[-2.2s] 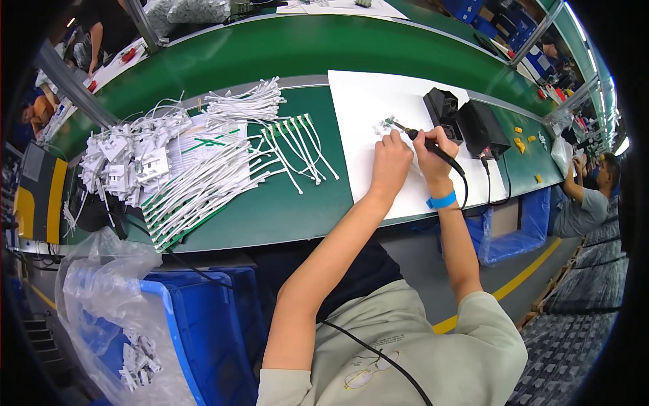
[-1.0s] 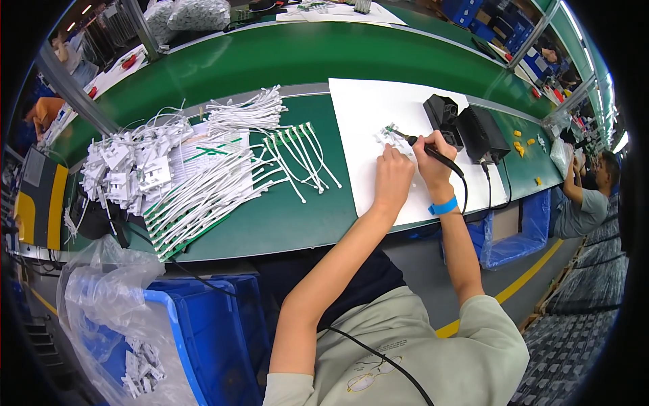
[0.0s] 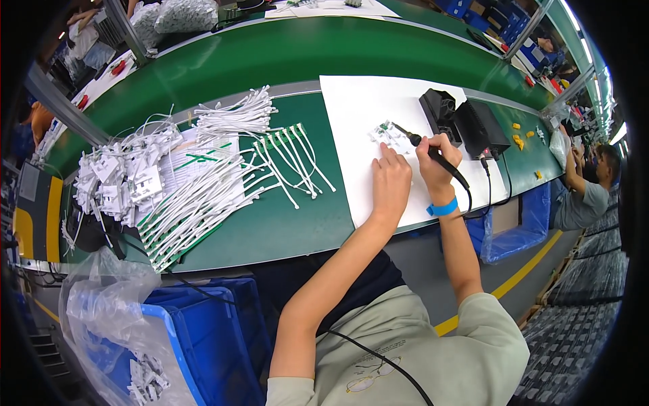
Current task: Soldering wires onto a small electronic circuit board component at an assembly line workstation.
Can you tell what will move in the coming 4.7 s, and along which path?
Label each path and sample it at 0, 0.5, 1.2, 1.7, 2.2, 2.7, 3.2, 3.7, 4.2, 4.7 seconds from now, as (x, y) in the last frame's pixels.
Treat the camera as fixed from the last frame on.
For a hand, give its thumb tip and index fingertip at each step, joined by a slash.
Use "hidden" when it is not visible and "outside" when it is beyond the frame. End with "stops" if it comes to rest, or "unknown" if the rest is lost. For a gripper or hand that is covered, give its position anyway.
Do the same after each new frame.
black soldering iron: (433, 151) (427, 150) (447, 151) (479, 117) (449, 146) (430, 150) (427, 148) (425, 144) (424, 141) (476, 141)
right hand: (420, 137)/(428, 144) (413, 135)/(421, 142) (436, 135)/(441, 143) (471, 114)/(474, 109) (438, 133)/(444, 138) (417, 139)/(426, 145) (414, 137)/(425, 144) (412, 134)/(422, 141) (410, 132)/(420, 137) (470, 127)/(473, 137)

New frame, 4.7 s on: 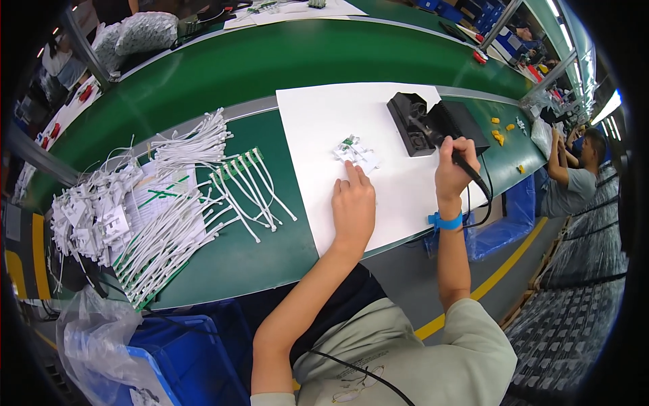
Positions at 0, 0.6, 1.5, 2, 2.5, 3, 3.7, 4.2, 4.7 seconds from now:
black soldering iron: (450, 150) (445, 113) (441, 115) stops
white plastic housing with wired board: (356, 154) (356, 154) (356, 154) (358, 160) (355, 164) (373, 142) (128, 204) (36, 253) (74, 177)
left hand: (357, 191)/(355, 169) (356, 191)/(353, 168) (357, 191)/(353, 166) (357, 173)/(351, 170) (371, 136)/(362, 138) (363, 142)/(349, 148) (137, 224)/(126, 215) (39, 263)/(42, 262) (69, 193)/(70, 189)
right hand: (443, 134)/(448, 145) (427, 106)/(431, 109) (419, 116)/(424, 113) (361, 181)/(377, 142) (340, 174)/(359, 155) (368, 166)/(396, 135) (327, 183)/(322, 166) (336, 184)/(326, 171) (330, 194)/(323, 184)

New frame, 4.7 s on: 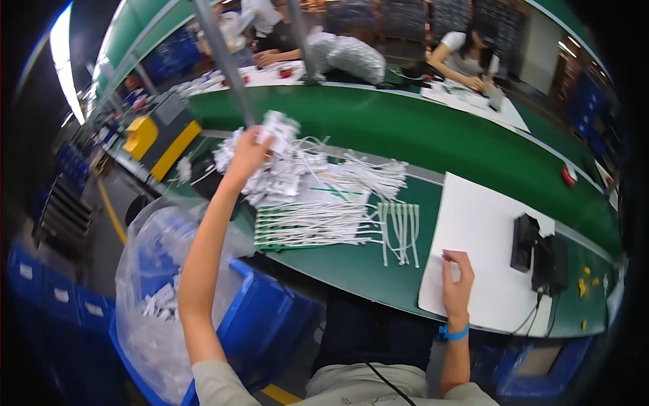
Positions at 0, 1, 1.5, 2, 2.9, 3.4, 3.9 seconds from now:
white plastic housing with wired board: (278, 133) (186, 131) (433, 247) (430, 241) (480, 169) (498, 156) (447, 161)
left hand: (266, 139)/(266, 136) (193, 128)/(197, 132) (399, 253)/(402, 241) (396, 250)/(400, 236) (397, 239)/(400, 234) (402, 257)/(405, 254) (386, 248)/(385, 238)
right hand: (446, 263)/(446, 254) (439, 260)/(440, 251) (410, 268)/(422, 250) (415, 259)/(419, 252) (470, 179)/(463, 177) (497, 162)/(494, 160) (453, 163)/(463, 148)

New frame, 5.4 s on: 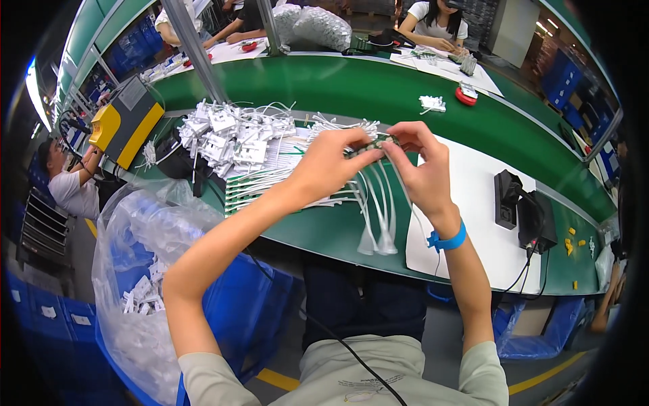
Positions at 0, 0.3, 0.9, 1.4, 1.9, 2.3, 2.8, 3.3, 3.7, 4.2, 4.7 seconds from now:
short circuit board strip with white wires: (368, 157) (362, 162) (360, 178) (346, 179) (350, 193) (349, 179) stops
small green circuit board with white wire: hidden hidden hidden (375, 170) (394, 160) hidden hidden hidden (380, 135) (407, 133) hidden
small green circuit board with white wire: hidden hidden hidden (383, 167) (401, 160) hidden hidden hidden (387, 137) (413, 131) hidden
left hand: (379, 160)/(369, 149) (371, 157)/(371, 159) (366, 159)/(372, 170) (368, 159)/(369, 173) (375, 171)/(370, 164) (399, 113)/(411, 126) (392, 116)/(420, 135) (365, 120)/(397, 138) (375, 102)/(398, 127) (410, 111)/(410, 135) (403, 111)/(420, 128)
right hand: (385, 145)/(391, 130) (379, 146)/(382, 159) (372, 146)/(365, 157) (372, 145)/(372, 161) (398, 144)/(404, 161) (393, 137)/(395, 137) (385, 137)/(386, 138) (361, 145)/(361, 145) (387, 125)/(385, 133) (415, 121)/(410, 140) (400, 146)/(402, 130)

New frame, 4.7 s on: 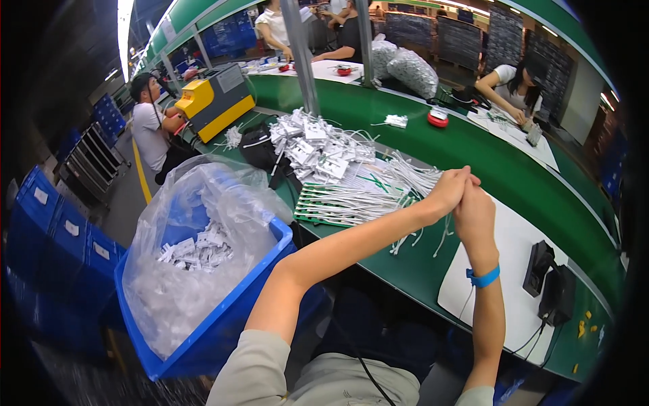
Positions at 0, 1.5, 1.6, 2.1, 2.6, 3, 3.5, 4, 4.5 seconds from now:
small green circuit board with white wire: hidden hidden (443, 224) (451, 240) (440, 241) (440, 246) stops
small green circuit board with white wire: hidden hidden (446, 224) (456, 241) (444, 245) (445, 249) stops
left hand: (467, 165)/(477, 183) (450, 208)/(457, 224) (445, 209)/(450, 226) (451, 237)/(442, 247) (440, 235)/(435, 251) (441, 239)/(433, 256) (442, 239)/(438, 257) (441, 237)/(437, 255) (442, 236)/(444, 255)
right hand: (458, 195)/(463, 182) (444, 228)/(447, 231) (446, 225)/(448, 230) (455, 234)/(452, 249) (447, 234)/(443, 253) (448, 238)/(442, 255) (452, 239)/(445, 254) stops

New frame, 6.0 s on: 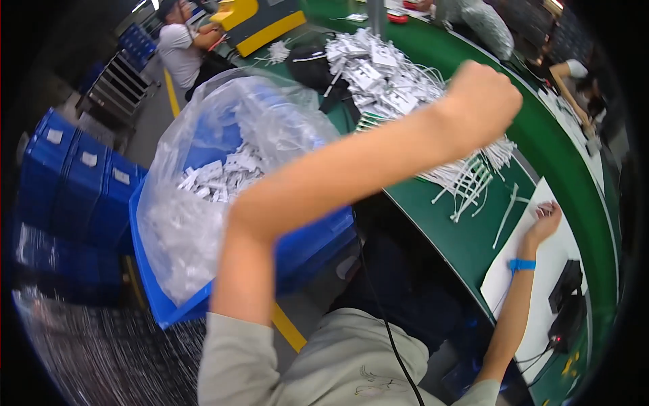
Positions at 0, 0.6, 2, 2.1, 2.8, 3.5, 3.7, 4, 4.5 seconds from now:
small green circuit board with white wire: (540, 208) (552, 190) (519, 233) (514, 229) (511, 224) (510, 209) (511, 211) (518, 209) (513, 205)
white plastic housing: hidden (254, 156) (496, 235) (493, 233) (483, 219) (494, 215) (494, 215) (490, 211) (494, 215)
left hand: (501, 122)/(485, 107) (260, 163)/(241, 153) (490, 245)/(502, 219) (488, 243)/(499, 218) (479, 230)/(487, 209) (490, 227)/(496, 206) (488, 223)/(494, 206) (485, 217)/(490, 203) (490, 222)/(492, 208)
right hand: (556, 208)/(551, 200) (549, 184)/(551, 177) (522, 243)/(529, 238) (516, 239)/(523, 235) (513, 232)/(520, 229) (514, 219)/(519, 216) (515, 223)/(519, 220) (521, 221)/(526, 219) (518, 216)/(522, 211)

